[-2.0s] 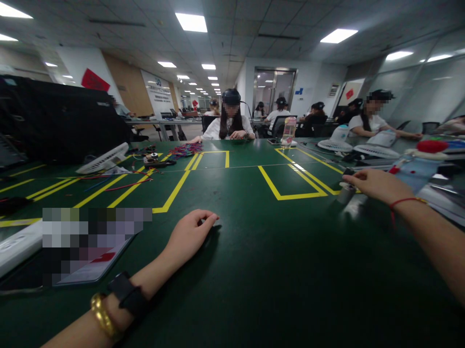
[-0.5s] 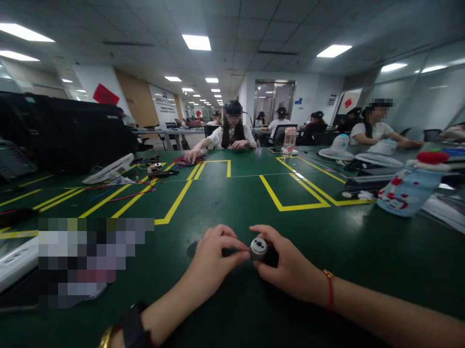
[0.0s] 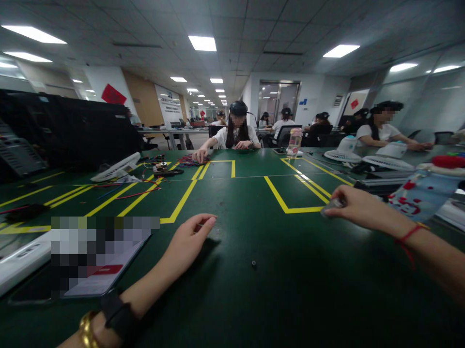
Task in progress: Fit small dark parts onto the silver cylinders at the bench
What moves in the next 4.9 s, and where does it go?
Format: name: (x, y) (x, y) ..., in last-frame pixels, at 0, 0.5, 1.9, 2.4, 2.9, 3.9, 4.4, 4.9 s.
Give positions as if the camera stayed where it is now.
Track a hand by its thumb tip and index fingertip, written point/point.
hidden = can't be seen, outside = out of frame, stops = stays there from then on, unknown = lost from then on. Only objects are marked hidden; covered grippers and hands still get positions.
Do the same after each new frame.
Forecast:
silver metal cylinder: (331, 208) (369, 219) (369, 219) (369, 219) (350, 217) (270, 253) (263, 269) (260, 271)
small dark ring-shaped part: (254, 263) (254, 263) hidden hidden hidden (270, 241) hidden hidden
left hand: (216, 219)/(218, 218) (215, 221)/(217, 222) (218, 224)/(220, 229) (212, 222)/(213, 226) (202, 225)/(204, 223) (186, 224)/(190, 225) stops
right hand: (326, 212)/(333, 204) (295, 221)/(288, 207) unknown

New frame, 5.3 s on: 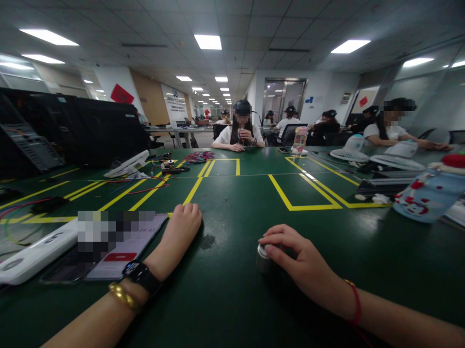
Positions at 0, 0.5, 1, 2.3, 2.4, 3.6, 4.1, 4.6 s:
silver metal cylinder: (264, 257) (263, 258) (264, 257) (368, 218) stops
left hand: (193, 217)/(197, 219) (193, 218)/(197, 220) (224, 226)/(233, 224) (217, 214)/(218, 211) (214, 213)/(215, 211) (220, 219)/(222, 218) stops
right hand: (269, 250)/(260, 246) (268, 248)/(260, 247) (268, 249)/(258, 246) (365, 214)/(367, 212) (361, 215)/(367, 207) unknown

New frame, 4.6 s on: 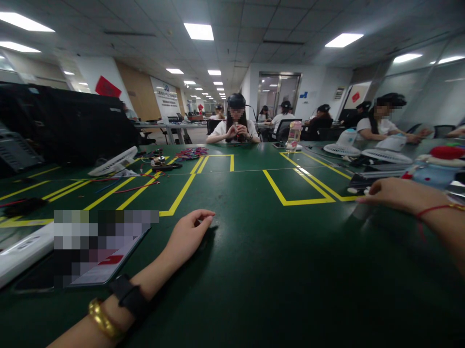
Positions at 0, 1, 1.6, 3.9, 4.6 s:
silver metal cylinder: (361, 210) (260, 243) (288, 223) (357, 207) (256, 246)
left hand: (213, 216)/(215, 215) (257, 236)/(262, 237) (250, 246)/(253, 236) (213, 215)/(216, 215) (221, 217)/(224, 218)

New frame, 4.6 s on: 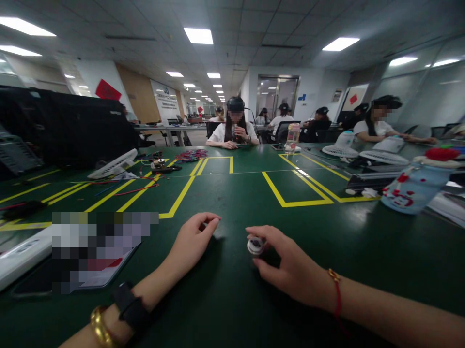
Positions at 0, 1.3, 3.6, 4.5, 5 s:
silver metal cylinder: (255, 247) hidden (357, 207) (258, 246) (290, 218)
small dark ring-shaped part: (255, 244) (254, 256) hidden (258, 237) (256, 251)
left hand: (220, 219)/(223, 220) (215, 216)/(218, 219) (219, 221)/(224, 225) (254, 233)/(259, 234) (251, 246)/(255, 241)

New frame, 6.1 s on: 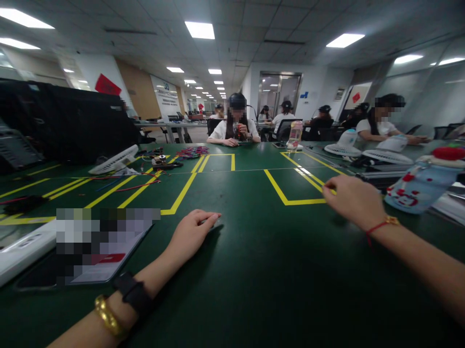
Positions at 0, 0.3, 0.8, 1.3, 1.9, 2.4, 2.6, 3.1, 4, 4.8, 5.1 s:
silver metal cylinder: (343, 205) (352, 203) (352, 203) (352, 203) (260, 236) (260, 239) (273, 238) (344, 197) (353, 206) stops
small dark ring-shaped part: hidden hidden hidden hidden hidden (259, 233) (262, 241) (259, 251) hidden hidden hidden
left hand: (218, 214)/(221, 216) (218, 216)/(221, 217) (218, 216)/(221, 218) (218, 216)/(221, 218) (219, 216)/(220, 219) (256, 225)/(260, 225) (259, 241)/(262, 239) (220, 216)/(223, 212) (217, 218)/(220, 216) stops
right hand: (324, 192)/(327, 195) (357, 191)/(361, 196) (356, 190)/(363, 194) (355, 194)/(358, 190) (267, 245)/(254, 228) (265, 253)/(258, 233) (274, 250)/(268, 232) (337, 198)/(345, 196) (348, 187)/(350, 191) (351, 192)/(362, 197) (348, 199)/(361, 197)

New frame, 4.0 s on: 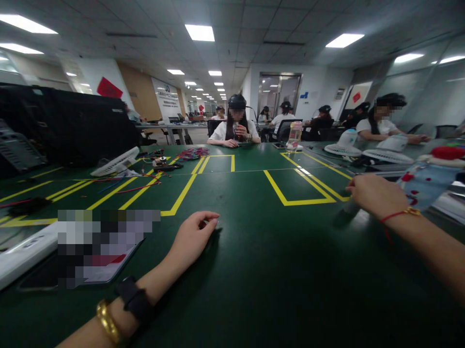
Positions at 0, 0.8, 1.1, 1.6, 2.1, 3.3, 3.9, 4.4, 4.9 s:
silver metal cylinder: (351, 207) (351, 207) (351, 207) (310, 201) (263, 238) hidden (349, 205) stops
small dark ring-shaped part: hidden hidden hidden hidden (263, 232) (254, 253) hidden hidden hidden
left hand: (216, 219)/(219, 217) (217, 220)/(220, 219) (217, 221)/(220, 220) (219, 220)/(221, 221) (244, 230)/(250, 227) (220, 216)/(222, 217) (222, 219)/(224, 222) stops
right hand: (346, 188)/(349, 192) (350, 193)/(361, 198) (347, 199)/(360, 197) (317, 201)/(324, 193) (263, 251)/(262, 227) (338, 204)/(347, 195) (299, 206)/(296, 207) (350, 193)/(353, 195) (349, 192)/(355, 195)

